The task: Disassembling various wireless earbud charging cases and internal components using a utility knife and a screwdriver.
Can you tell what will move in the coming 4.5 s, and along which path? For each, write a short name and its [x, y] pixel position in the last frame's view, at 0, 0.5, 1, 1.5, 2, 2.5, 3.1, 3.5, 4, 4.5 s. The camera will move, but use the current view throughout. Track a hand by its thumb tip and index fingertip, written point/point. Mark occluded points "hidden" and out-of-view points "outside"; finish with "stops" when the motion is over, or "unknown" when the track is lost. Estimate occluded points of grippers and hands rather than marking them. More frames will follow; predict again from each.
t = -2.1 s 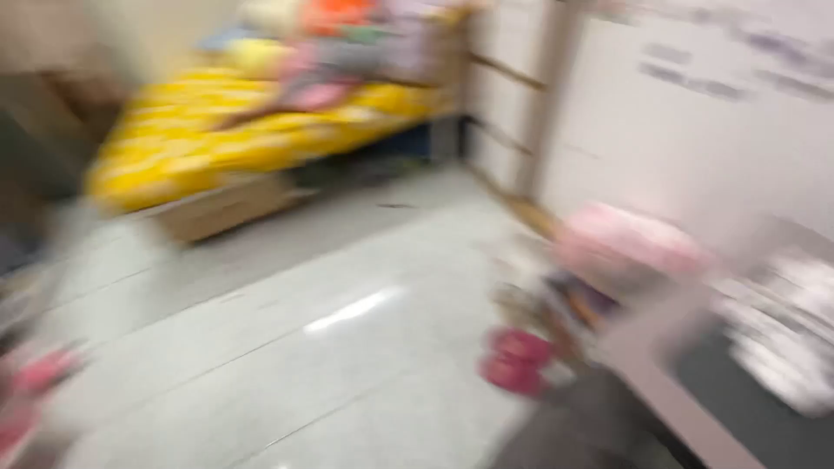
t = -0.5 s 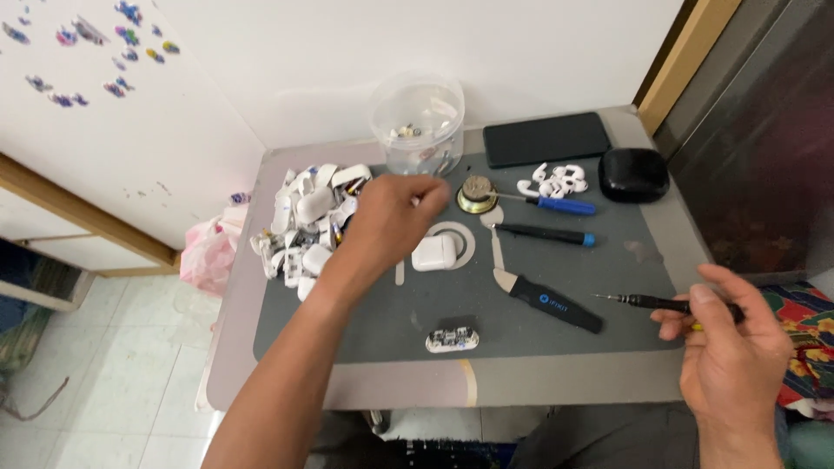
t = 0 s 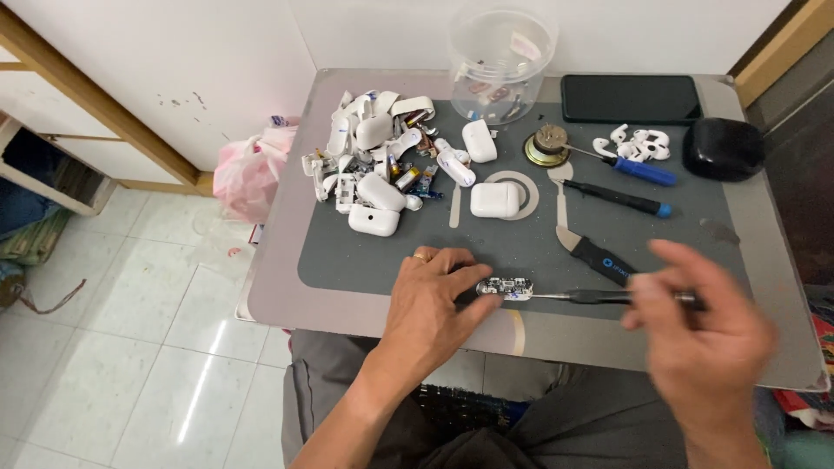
black precision screwdriver: [612, 297] [532, 285] [527, 286] [517, 287] [508, 284] [502, 284] [497, 284] [494, 278] [490, 271] [487, 264]
left hand: [500, 301]/[488, 267] [492, 302]/[488, 280] [493, 303]/[489, 281] [494, 305]/[489, 282] [493, 303]/[488, 282] [493, 303]/[488, 285] [491, 307]/[486, 288] [490, 305]/[485, 291] [487, 304]/[483, 298] [487, 304]/[484, 300]
right hand: [644, 280]/[659, 244] [549, 275]/[554, 242] [541, 272]/[544, 242] [528, 275]/[528, 247] [523, 267]/[518, 243] [517, 267]/[508, 244] [508, 264]/[498, 241] [489, 256]/[483, 246] [476, 261]/[454, 229] [471, 263]/[446, 218]

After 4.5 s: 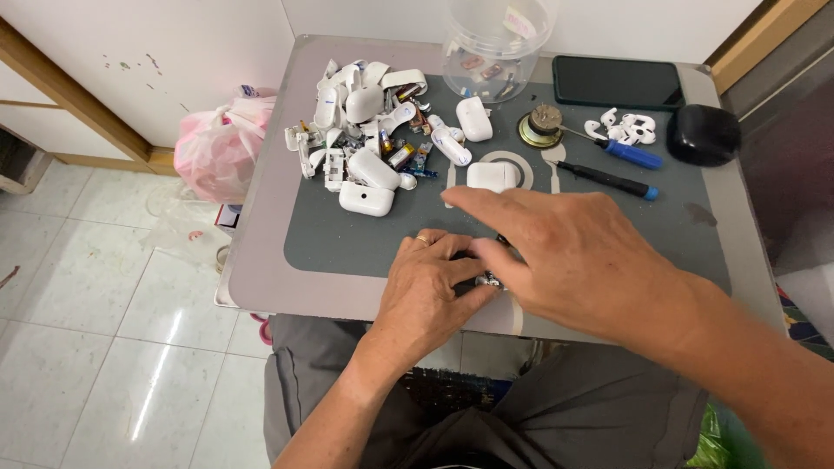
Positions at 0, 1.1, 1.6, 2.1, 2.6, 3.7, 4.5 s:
black precision screwdriver: [502, 242] [514, 244] [538, 239] [515, 235] [514, 236] [528, 236] [539, 238]
charging case insert with circuit board: [490, 280] [520, 275] [530, 270] [518, 275] [500, 274] [502, 274] [512, 275]
left hand: [493, 285]/[489, 280] [493, 295]/[489, 275] [501, 292]/[501, 269] [501, 284]/[488, 281] [500, 281]/[497, 262] stops
right hand: [486, 241]/[459, 194] [510, 246]/[473, 180] [524, 222]/[513, 192] [506, 247]/[472, 194] [503, 243]/[471, 190] [516, 238]/[487, 191] [546, 235]/[512, 185]

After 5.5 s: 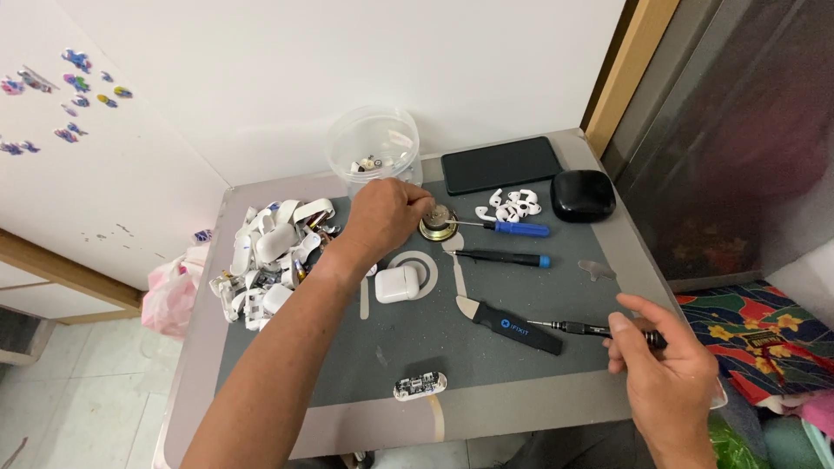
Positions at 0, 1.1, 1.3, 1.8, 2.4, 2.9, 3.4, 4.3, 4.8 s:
black precision screwdriver: [597, 330] [585, 337] [478, 374] [491, 357] [505, 346] [501, 347] [496, 339] [591, 303] [606, 308]
charging case insert with circuit board: [420, 386] [421, 379] [415, 371] [418, 388] [426, 374] [297, 245] [268, 247] hidden hidden
left hand: [424, 200]/[413, 222] [406, 401]/[400, 370] [391, 393]/[388, 364] [392, 414]/[384, 394] [418, 414]/[425, 394] [285, 253]/[290, 238] [258, 258]/[261, 246] [364, 385]/[372, 377] [452, 213]/[463, 231]
right hand: [617, 318]/[620, 295] [585, 348]/[577, 319] [474, 384]/[466, 361] [465, 351]/[463, 320] [472, 348]/[463, 319] [468, 349]/[457, 319] [476, 352]/[466, 312] [598, 317]/[592, 299] [645, 312]/[640, 298]

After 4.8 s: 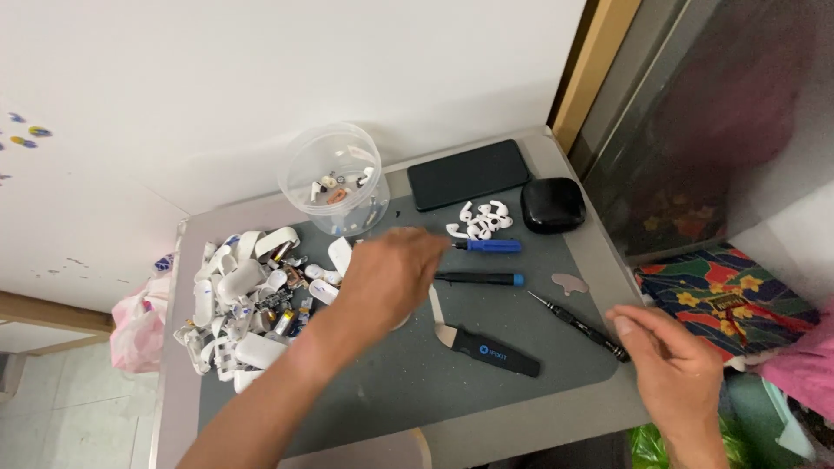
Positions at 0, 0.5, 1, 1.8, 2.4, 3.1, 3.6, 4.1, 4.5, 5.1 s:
black precision screwdriver: [580, 327] [580, 327] [580, 327] [580, 327] [580, 327] [580, 327] [580, 327] [570, 317] [486, 287] [456, 265]
black screwdriver with blue cap: [478, 278] [478, 278] [478, 278] [466, 284] [454, 272] [457, 273] [453, 275] [461, 291] stops
white wireless earbud: [455, 231] [455, 231] [405, 265] [273, 358] [335, 394] stops
left hand: [424, 247]/[437, 265] [452, 223]/[437, 230] [443, 221]/[453, 227] [322, 343]/[326, 347] [342, 400]/[344, 407] stops
right hand: [622, 325]/[617, 309] [648, 319]/[642, 304] [649, 316]/[645, 301] [475, 291]/[487, 294] [454, 277]/[464, 277] [457, 278]/[471, 284] [472, 284]/[491, 274] [578, 333]/[584, 335] [501, 301]/[506, 300] [468, 271]/[473, 267]

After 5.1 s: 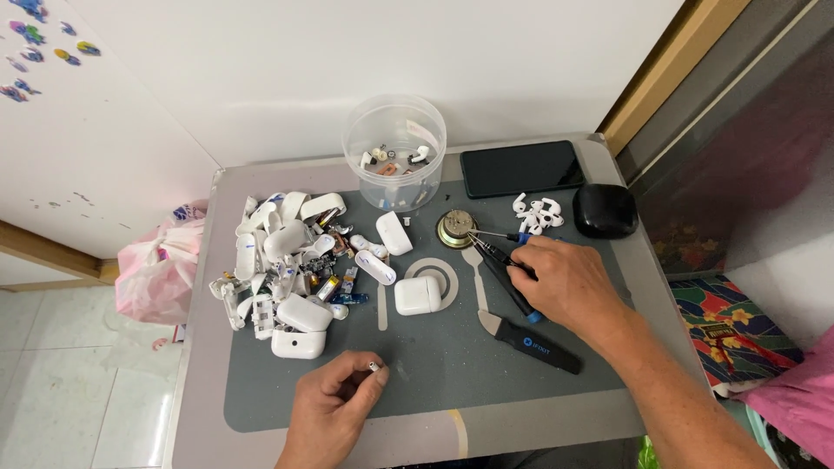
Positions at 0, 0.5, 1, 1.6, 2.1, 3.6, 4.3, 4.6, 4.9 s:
black-handled iFixit knife: [532, 344] [532, 344] [534, 348] [498, 359] [482, 345] [488, 397] [483, 395] [482, 392] [471, 386]
white wireless earbud: [374, 367] [372, 366] [430, 356] [446, 370] [461, 376] [451, 370] [449, 365] stops
left hand: [384, 374]/[385, 380] [383, 371]/[385, 370] [419, 360]/[421, 360] [443, 375]/[427, 379] [472, 384]/[450, 392] [454, 369]/[451, 360] [452, 359]/[442, 367] stops
right hand: [514, 266]/[517, 262] [549, 341]/[555, 318] [547, 377]/[553, 357] [512, 387]/[512, 334] [471, 368]/[479, 380] [495, 419]/[490, 381] [488, 415]/[487, 385] [484, 411]/[485, 383] [476, 406]/[478, 378]

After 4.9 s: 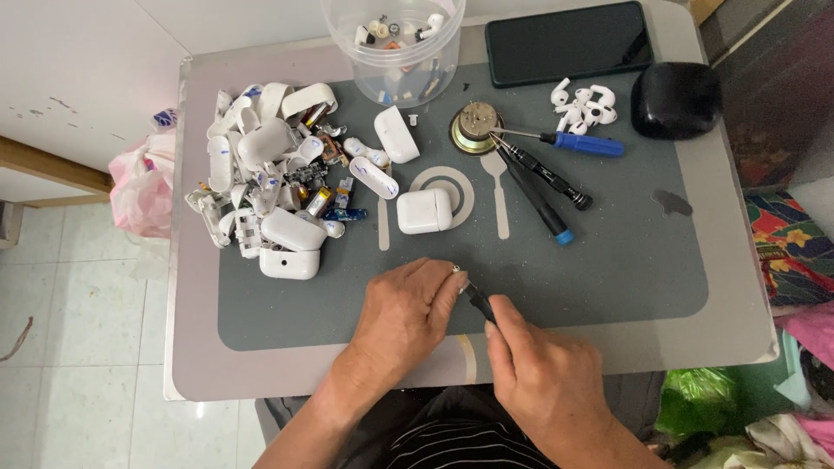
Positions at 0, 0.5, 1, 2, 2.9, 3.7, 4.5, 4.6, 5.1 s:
black-handled iFixit knife: [487, 307] [498, 311] [586, 297] [730, 250] [519, 310] [502, 305] [496, 290] [502, 289] [706, 268]
white wireless earbud: [460, 279] [459, 284] [461, 285] [613, 265] stops
white wireless earbud: [560, 92] [560, 92] [560, 92] [565, 88] [461, 280] [469, 277] [478, 276] [477, 276] [546, 267]
left hand: [461, 274]/[453, 283] [457, 275]/[452, 286] [457, 286]/[460, 284] [552, 90]/[536, 103] [458, 278]/[452, 295] [466, 271]/[463, 284] [475, 276]/[463, 289] [474, 273]/[460, 293] [541, 262]/[533, 277]
right hand: [492, 328]/[496, 300] [505, 332]/[505, 304] [587, 312]/[594, 282] [728, 269]/[734, 229] [524, 323]/[525, 296] [507, 320]/[508, 296] [502, 306]/[507, 283] [508, 306]/[514, 283] [703, 289]/[709, 261]

